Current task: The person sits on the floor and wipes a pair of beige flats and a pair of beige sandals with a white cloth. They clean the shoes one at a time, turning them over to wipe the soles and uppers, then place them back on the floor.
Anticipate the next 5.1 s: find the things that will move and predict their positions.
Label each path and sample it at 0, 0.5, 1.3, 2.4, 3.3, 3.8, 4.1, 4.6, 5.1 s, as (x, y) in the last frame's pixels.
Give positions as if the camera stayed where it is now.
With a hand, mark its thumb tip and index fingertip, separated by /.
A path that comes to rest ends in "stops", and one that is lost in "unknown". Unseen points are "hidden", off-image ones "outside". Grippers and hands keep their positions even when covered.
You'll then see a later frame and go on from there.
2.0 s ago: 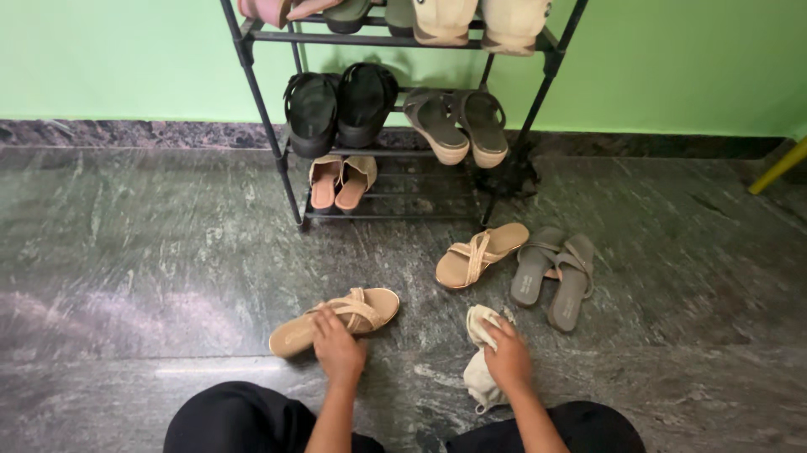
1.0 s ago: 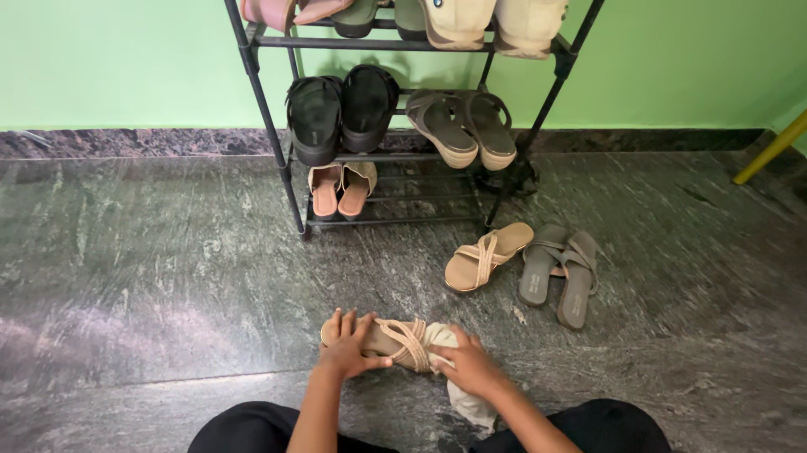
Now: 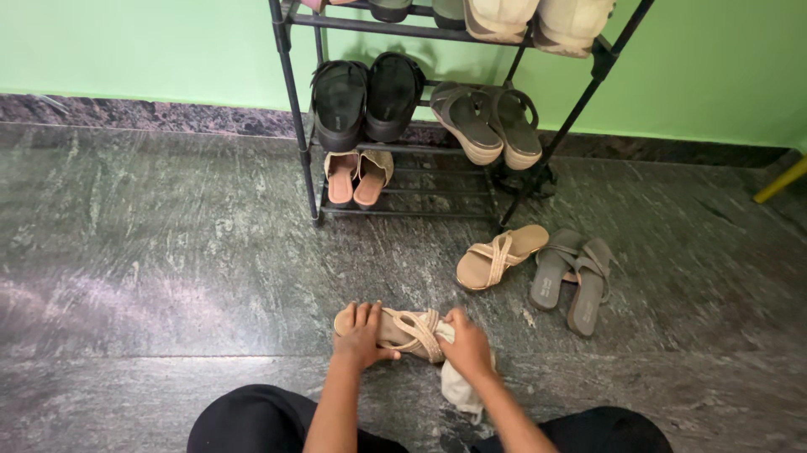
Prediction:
beige cross-strap sandal: (398, 333) (401, 331) (402, 331) (409, 328) (434, 323) (431, 321) (430, 320) (433, 332) (429, 315)
white cloth: (460, 370) (477, 351) (460, 371) (492, 361) (465, 350) (451, 345) (446, 343) (450, 366) (474, 370)
left hand: (398, 361)/(377, 300) (401, 359)/(378, 303) (415, 352)/(379, 300) (415, 355)/(380, 296) (448, 342)/(412, 319) (444, 338)/(416, 309) (438, 337)/(415, 309) (428, 347)/(413, 324) (441, 353)/(418, 323)
right hand: (436, 333)/(448, 317) (458, 334)/(461, 317) (449, 359)/(435, 340) (507, 333)/(510, 317) (463, 353)/(464, 327) (419, 343)/(430, 345) (434, 336)/(432, 322) (449, 368)/(442, 348) (448, 354)/(447, 333)

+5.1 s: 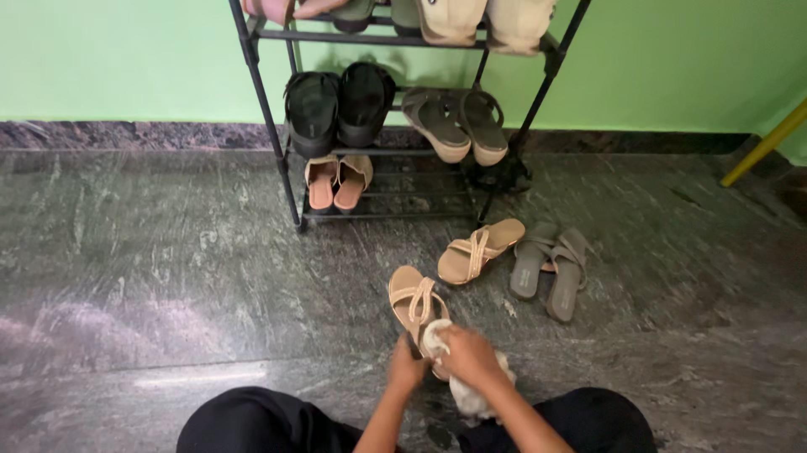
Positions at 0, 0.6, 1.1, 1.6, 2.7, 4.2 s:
beige cross-strap sandal: (420, 320) (426, 321) (431, 326) (423, 323) (414, 345) (410, 355)
white cloth: (464, 370) (454, 370) (481, 399) (473, 358) (506, 332) (464, 342)
left hand: (433, 357)/(409, 328) (434, 350)/(410, 326) (417, 339)/(414, 328) (438, 370)/(410, 310) (394, 362)/(406, 328) (398, 365)/(407, 326)
right hand: (438, 356)/(436, 336) (436, 350)/(432, 317) (469, 383)/(448, 359) (464, 337)/(466, 308) (494, 311)/(485, 282) (447, 322)/(438, 306)

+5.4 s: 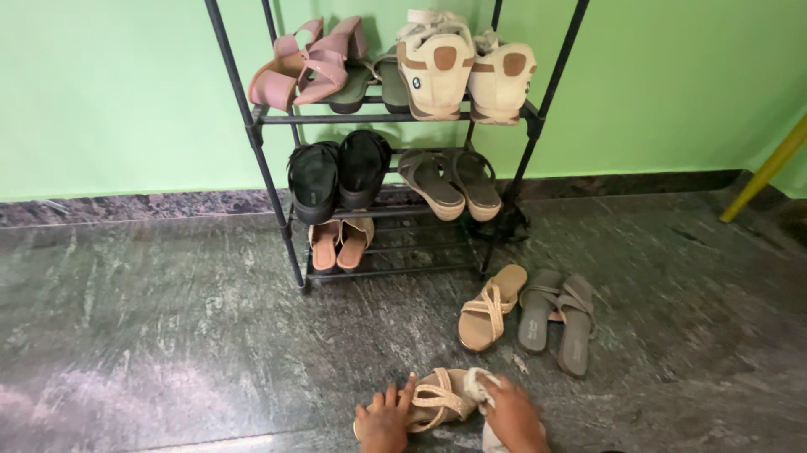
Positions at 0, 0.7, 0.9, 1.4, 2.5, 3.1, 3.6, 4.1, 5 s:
beige cross-strap sandal: (420, 405) (418, 405) (418, 402) (416, 400) (417, 398) (417, 398) (413, 379) (410, 380) (406, 377)
white cloth: (497, 413) (497, 405) (476, 403) (464, 408) (479, 414) (482, 412) (432, 389) (475, 411) (442, 411)
left hand: (399, 423)/(410, 377) (398, 423)/(409, 377) (398, 428)/(409, 375) (396, 427)/(408, 374) (396, 426)/(408, 373) (397, 431)/(399, 365) (412, 421)/(378, 386) (417, 417)/(381, 390) (415, 416)/(375, 384)
right hand: (486, 408)/(479, 377) (493, 392)/(497, 363) (477, 402)/(467, 372) (463, 413)/(449, 382) (474, 407)/(467, 375) (484, 403)/(476, 374) (406, 398)/(392, 376) (458, 376)/(451, 353) (437, 385)/(434, 353)

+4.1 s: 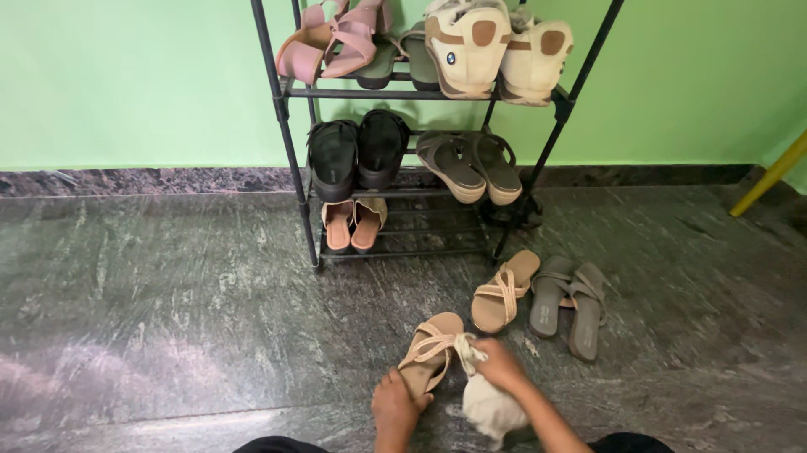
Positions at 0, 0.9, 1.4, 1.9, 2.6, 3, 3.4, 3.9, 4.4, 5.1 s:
beige cross-strap sandal: (424, 362) (420, 359) (420, 360) (421, 358) (423, 363) (414, 360) (414, 365) (411, 359) (440, 385) (442, 384)
white cloth: (488, 394) (455, 393) (480, 419) (445, 433) (493, 409) (491, 405) (476, 384) (502, 406) (491, 403) (505, 413)
left hand: (431, 399)/(395, 372) (429, 398)/(390, 366) (429, 399)/(390, 366) (428, 396)/(388, 365) (432, 375)/(449, 352) (421, 372)/(433, 360) (416, 382)/(431, 368) (431, 370)/(446, 348) (445, 346)/(421, 342) (433, 357)/(429, 354)
right hand: (471, 360)/(465, 338) (450, 368)/(448, 337) (467, 386)/(460, 353) (445, 412)/(448, 379) (510, 380)/(512, 366) (500, 378)/(507, 352) (470, 371)/(447, 348) (499, 392)/(486, 366) (488, 383)/(480, 355) (501, 387)/(497, 359)

